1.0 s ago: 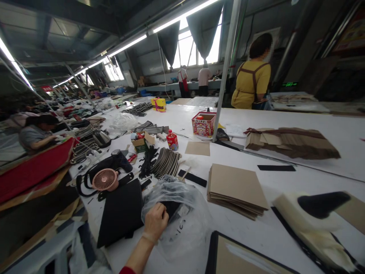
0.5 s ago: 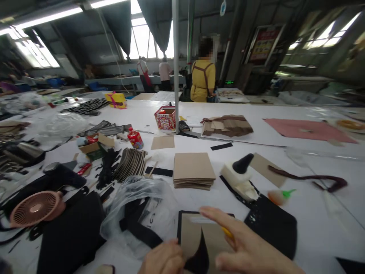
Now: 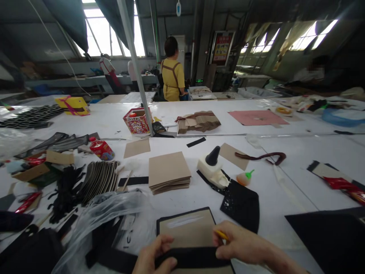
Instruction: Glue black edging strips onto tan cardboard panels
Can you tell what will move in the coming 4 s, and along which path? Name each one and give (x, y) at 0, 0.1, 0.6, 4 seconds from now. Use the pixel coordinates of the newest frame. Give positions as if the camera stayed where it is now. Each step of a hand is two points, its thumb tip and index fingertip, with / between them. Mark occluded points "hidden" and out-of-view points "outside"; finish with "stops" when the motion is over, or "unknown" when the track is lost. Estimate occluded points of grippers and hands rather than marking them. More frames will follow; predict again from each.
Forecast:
yellow-handled glue brush: (221, 235) (225, 226) (217, 207) (239, 248)
black edging strip: (193, 257) (193, 248) (188, 225) hidden
black-backed cardboard panel: (191, 240) (191, 240) (191, 240) (192, 248)
left hand: (175, 257)/(173, 242) (175, 250)/(171, 243) (169, 223)/(162, 235) (159, 246)/(162, 249)
right hand: (224, 256)/(219, 249) (222, 242)/(220, 238) (209, 213)/(213, 217) (221, 247)/(226, 260)

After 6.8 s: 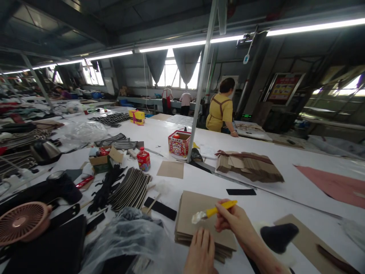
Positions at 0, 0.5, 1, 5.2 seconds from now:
yellow-handled glue brush: (213, 211) (197, 196) (229, 193) outside
tan cardboard sheet: (204, 216) (204, 216) (204, 216) outside
left hand: outside/(213, 236) (210, 240)/(212, 236) (212, 252)/(214, 234) unknown
right hand: (215, 202)/(217, 205) (197, 188)/(201, 191) (228, 186)/(230, 189) outside

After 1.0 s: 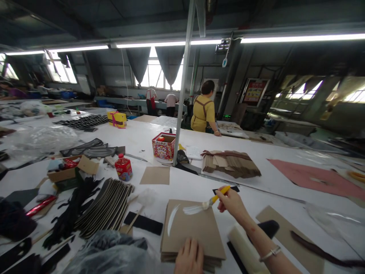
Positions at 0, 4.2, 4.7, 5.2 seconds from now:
yellow-handled glue brush: (216, 198) outside outside outside
tan cardboard sheet: (192, 227) outside outside outside
right hand: (214, 191)/(216, 193) outside unknown

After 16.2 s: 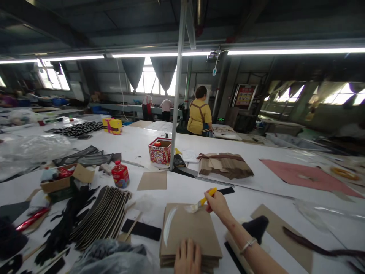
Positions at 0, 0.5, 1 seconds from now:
yellow-handled glue brush: (203, 201) (223, 231) outside
left hand: (200, 268)/(198, 246) (195, 251)/(197, 244) (195, 254)/(197, 252)
right hand: (205, 192)/(205, 196) (220, 234)/(221, 241) (293, 273)/outside

